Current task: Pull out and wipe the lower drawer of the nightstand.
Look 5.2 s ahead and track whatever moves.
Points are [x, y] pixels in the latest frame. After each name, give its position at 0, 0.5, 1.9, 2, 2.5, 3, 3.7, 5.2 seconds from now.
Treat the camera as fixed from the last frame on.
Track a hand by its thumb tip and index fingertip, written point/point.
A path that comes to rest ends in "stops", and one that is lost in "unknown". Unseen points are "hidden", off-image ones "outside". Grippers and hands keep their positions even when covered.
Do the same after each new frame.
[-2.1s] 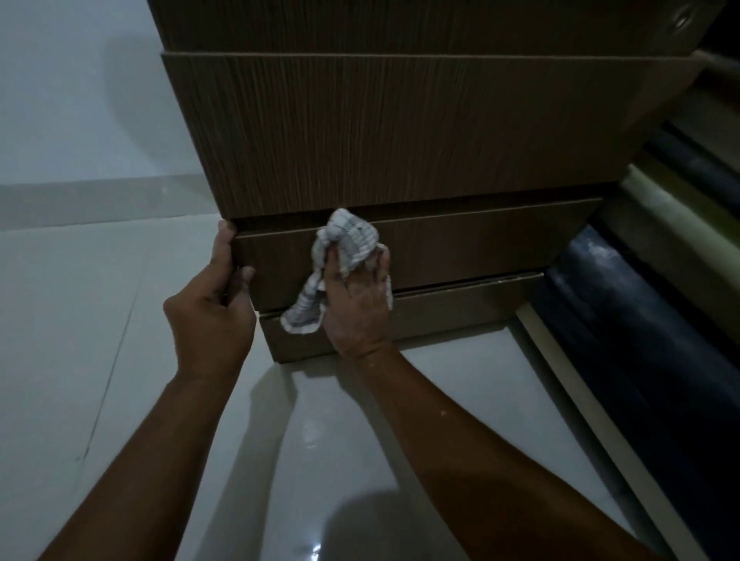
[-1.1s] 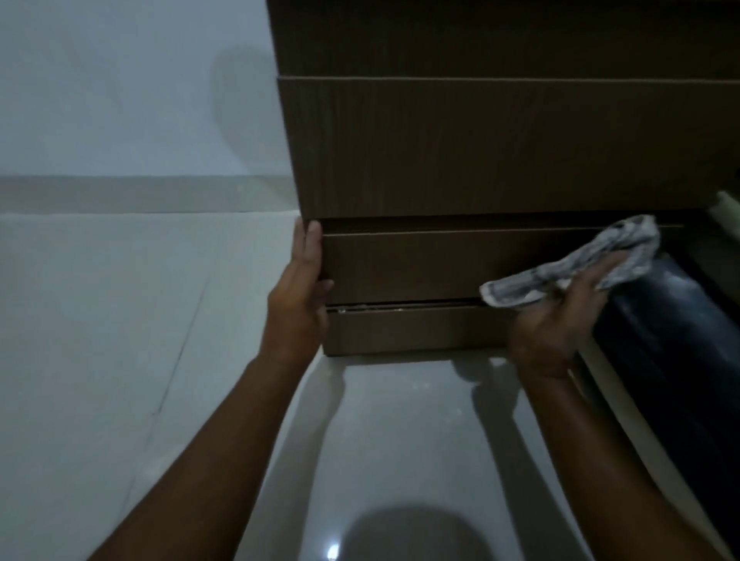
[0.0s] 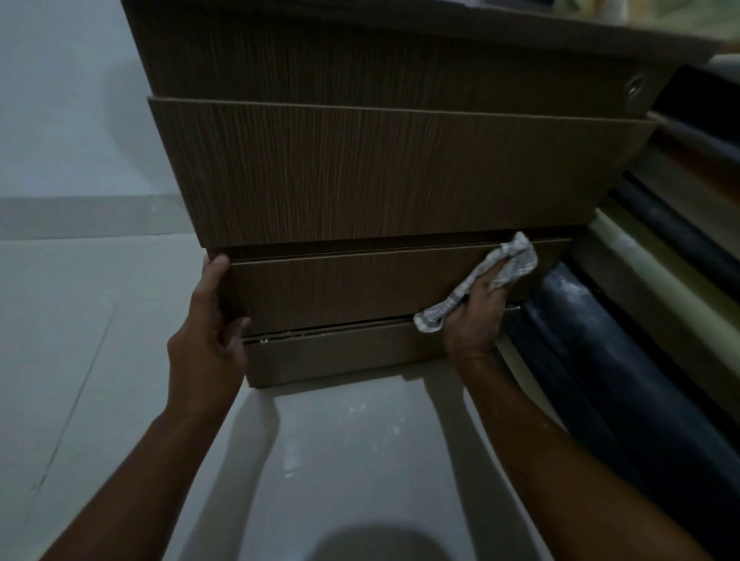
white checkered rag: [480, 275] [529, 272] [272, 369] [297, 366] [455, 346] [507, 332] [259, 369] [464, 340]
shallow brown wooden drawer: [382, 348] [382, 348] [396, 373] [395, 372] [383, 374] stops
left hand: [242, 328]/[218, 261] [239, 330]/[202, 307] [249, 387]/[237, 348] [254, 389]/[239, 350] [257, 385]/[252, 357] [256, 381]/[241, 350] [247, 382]/[233, 344] [250, 380]/[233, 351]
right hand: [466, 289]/[496, 262] [523, 291]/[561, 256] [262, 390]/[262, 359] [286, 390]/[289, 360] [458, 353]/[452, 329] [499, 318]/[500, 314] [238, 387]/[247, 352] [471, 335]/[465, 313]

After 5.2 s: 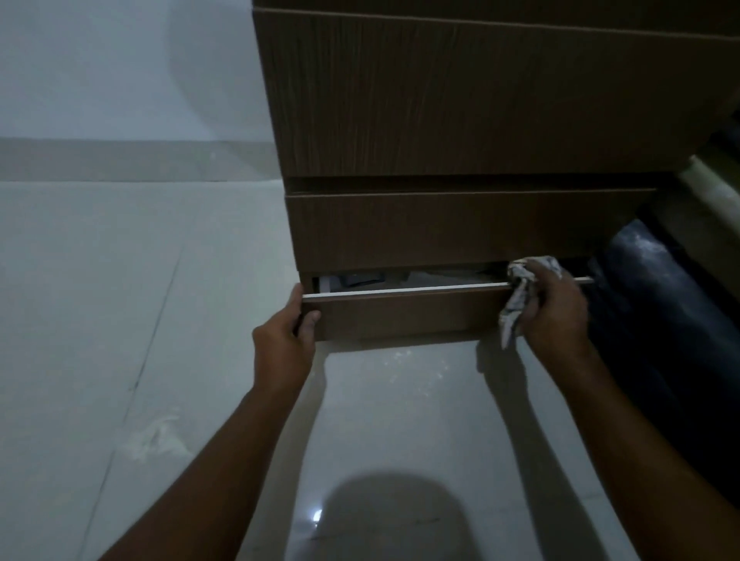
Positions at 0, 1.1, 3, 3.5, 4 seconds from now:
white checkered rag: [521, 291] [479, 299] [346, 296] [429, 290] [520, 283]
shallow brown wooden drawer: [439, 313] [439, 309] [429, 283] stops
left hand: [312, 314]/[297, 286] [312, 315]/[297, 288] [309, 317]/[296, 268] unknown
right hand: [530, 286]/[524, 265] [479, 316]/[484, 279] [336, 322]/[334, 285] unknown

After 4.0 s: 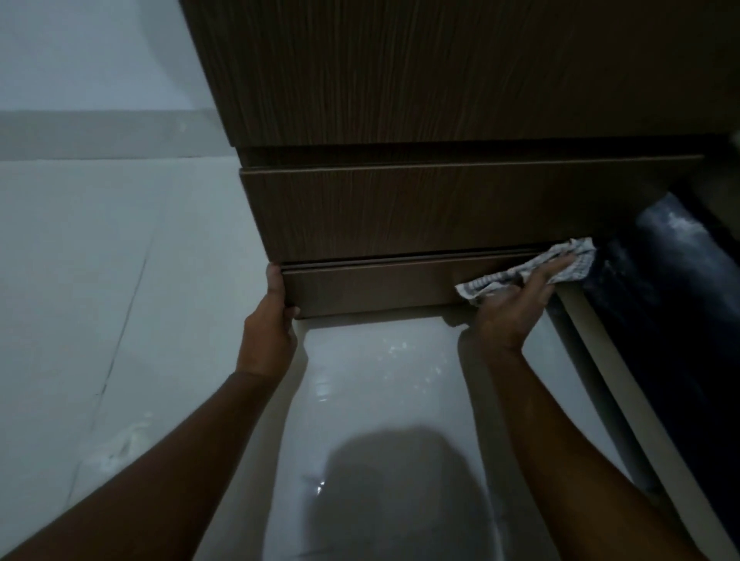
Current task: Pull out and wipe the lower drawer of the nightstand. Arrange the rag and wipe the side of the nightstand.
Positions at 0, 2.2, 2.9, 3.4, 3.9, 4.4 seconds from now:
white checkered rag: [530, 270] [525, 288] [434, 317] [412, 296] [412, 311] [418, 324]
left hand: [289, 313]/[271, 261] [293, 315]/[234, 269] [422, 303]/[426, 301] [369, 266]/[381, 274] [407, 281]/[398, 275] [422, 296]/[419, 295]
right hand: [518, 283]/[567, 250] [531, 280]/[547, 273] [448, 271]/[426, 281] [452, 269]/[444, 269] [427, 292]/[429, 264] [423, 281]/[432, 260]

